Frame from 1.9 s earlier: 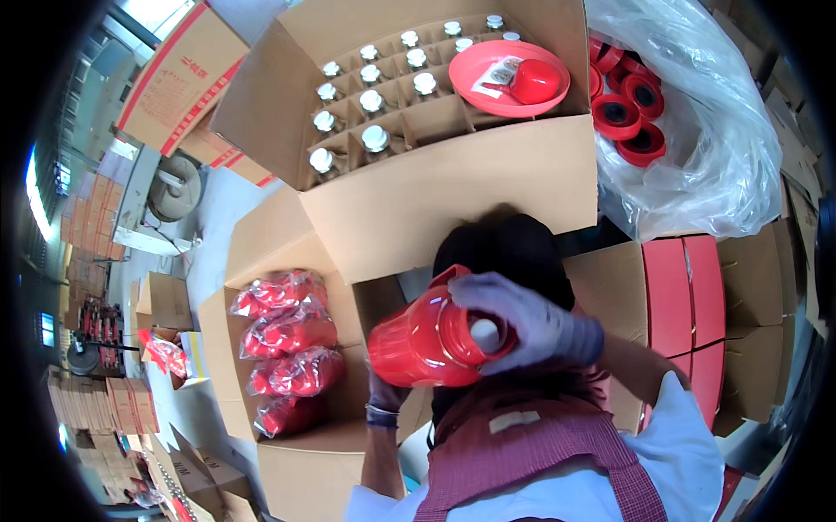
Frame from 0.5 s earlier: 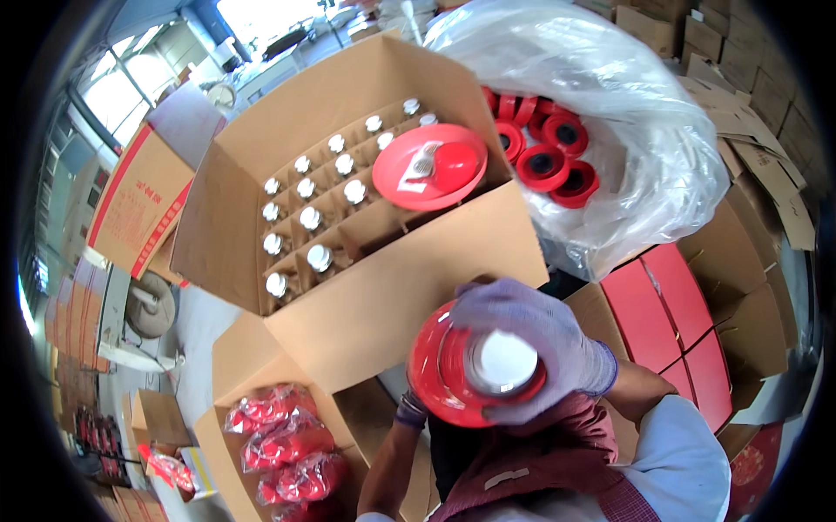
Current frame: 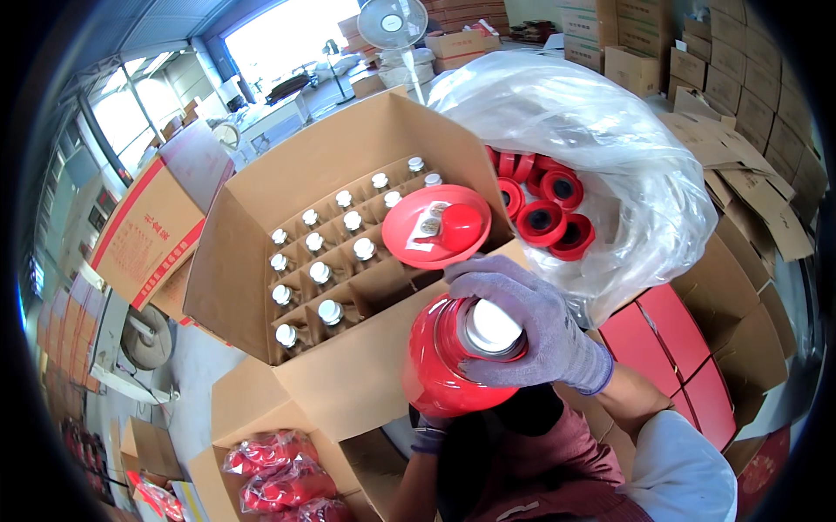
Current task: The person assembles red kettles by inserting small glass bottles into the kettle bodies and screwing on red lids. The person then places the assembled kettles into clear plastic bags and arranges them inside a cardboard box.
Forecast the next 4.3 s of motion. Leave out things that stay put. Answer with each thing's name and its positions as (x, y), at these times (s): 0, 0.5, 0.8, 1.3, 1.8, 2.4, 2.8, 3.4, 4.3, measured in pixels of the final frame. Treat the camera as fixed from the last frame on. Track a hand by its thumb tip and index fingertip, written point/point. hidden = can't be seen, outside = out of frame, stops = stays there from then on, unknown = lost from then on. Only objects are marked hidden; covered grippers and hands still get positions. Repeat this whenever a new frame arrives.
red kettle body with handle: (453, 359) (442, 375) (453, 374) (490, 449) (485, 446) (485, 446) (485, 446) (493, 450) (523, 435)
silver glass liner bottle with white cap: (490, 328) (454, 334) (501, 339) (480, 414) (469, 418) (469, 418) (469, 418) hidden hidden
red screw lid with black center: (541, 222) (541, 222) (541, 222) (541, 222) (507, 286) (438, 316) (475, 353) (473, 409) (586, 398)
left hand: (468, 379)/(454, 356) (466, 395)/(454, 375) (431, 393)/(423, 372) (483, 415)/(455, 410) (480, 322)/(486, 299) (437, 341)/(430, 312) (472, 400)/(468, 350) (465, 442)/(459, 395) (478, 435)/(481, 415)
right hand: (468, 367)/(459, 287) (407, 361)/(382, 302) (476, 387)/(459, 300) (541, 272)/(540, 260) (525, 325)/(521, 305) (462, 331)/(433, 317) (484, 353)/(469, 354) (477, 384)/(457, 386) (585, 381)/(563, 368)

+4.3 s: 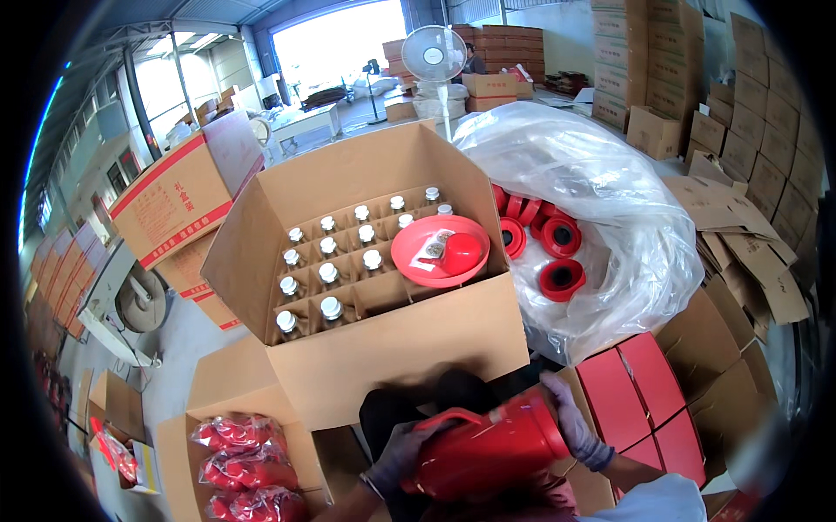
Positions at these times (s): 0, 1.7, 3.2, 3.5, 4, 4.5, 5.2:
red kettle body with handle: (490, 450) (472, 423) (387, 361) (351, 298) (382, 301) (347, 308) (385, 427)
red screw lid with black center: (554, 420) (514, 379) (388, 289) hidden hidden hidden (410, 402)
red cup-shaped kettle cap: (461, 253) (461, 253) (461, 253) (452, 247) (452, 354) (423, 357) hidden
small red-handled wrench tool: hidden hidden hidden hidden (442, 262) (442, 262) (448, 368)
left hand: (447, 440)/(454, 422) (429, 423)/(439, 410) (351, 387)/(355, 373) (368, 351)/(348, 326) (375, 348)/(379, 329) (343, 364)/(356, 341) (331, 410)/(341, 416)
right hand: (555, 403)/(537, 391) (527, 435)/(488, 366) (462, 278)/(464, 251) (450, 255)/(443, 226) (460, 361)/(468, 328) (436, 346)/(428, 330) (441, 378)/(430, 366)

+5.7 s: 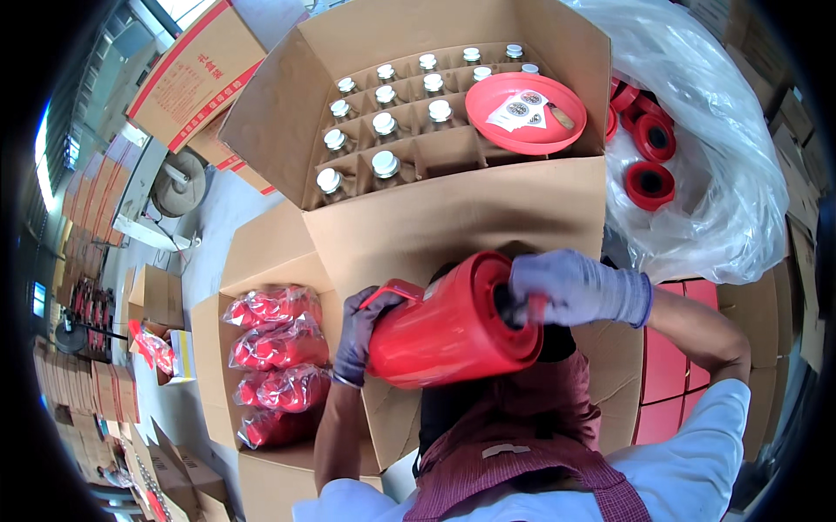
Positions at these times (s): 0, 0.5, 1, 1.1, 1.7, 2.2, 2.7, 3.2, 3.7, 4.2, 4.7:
red kettle body with handle: (444, 329) (504, 347) (504, 347) (504, 347) (504, 347) (504, 347) (504, 347) (590, 353) (743, 403) (716, 426) hidden
red screw lid with black center: (507, 307) (509, 281) (509, 281) (509, 281) (509, 281) (509, 281) (509, 281) hidden hidden hidden hidden
small red-handled wrench tool: (532, 309) (525, 208) (515, 142) (516, 141) (524, 133) (530, 127) stops
clear plastic bag: (283, 389) (283, 389) (245, 396) (237, 393) (424, 174) (508, 171) (516, 302) (540, 336) hidden (752, 427) (722, 419)
left hand: (390, 297)/(398, 297) (429, 387)/(435, 367) (258, 390)/(260, 391) (245, 375)/(249, 372) (342, 267)/(332, 220) (459, 223)/(469, 209) (423, 405)/(429, 406) (574, 350)/(576, 324) (549, 302)/(564, 267) (403, 286)/(411, 264) (279, 420)/(276, 417)
right hand: (521, 318)/(522, 296) (561, 91)/(558, 75) (502, 144)/(492, 129) (470, 168)/(456, 151) (500, 60)/(486, 64) (552, 214)/(568, 187) (538, 432)/(536, 421) (633, 394)/(666, 370) (757, 418)/(763, 414) (714, 439)/(714, 441) (724, 411)/(725, 410)

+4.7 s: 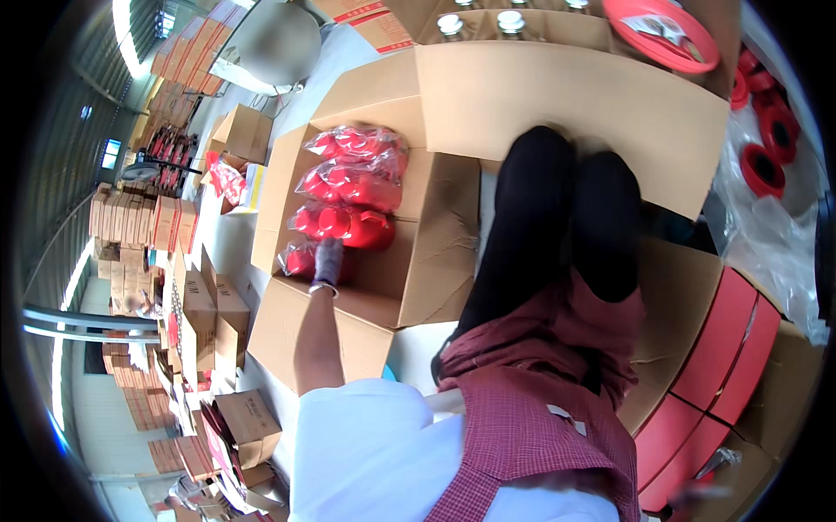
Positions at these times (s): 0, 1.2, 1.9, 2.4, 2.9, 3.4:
red kettle body with handle: (358, 228) (482, 167) (563, 177) (545, 212) (545, 212) (510, 209)
silver glass liner bottle with white cap: (511, 25) (511, 25) (528, 31) outside (531, 140) (535, 231)
left hand: (333, 244)/(332, 240) (461, 223)/(469, 204) (548, 131)/(560, 130) (465, 28)/(506, 41) (500, 110)/(504, 79) (469, 205)/(490, 201)
right hand: (705, 480)/(706, 481) (455, 247)/(509, 132) (513, 37)/(516, 10) outside (588, 311)/(615, 253) (533, 264)/(538, 136)

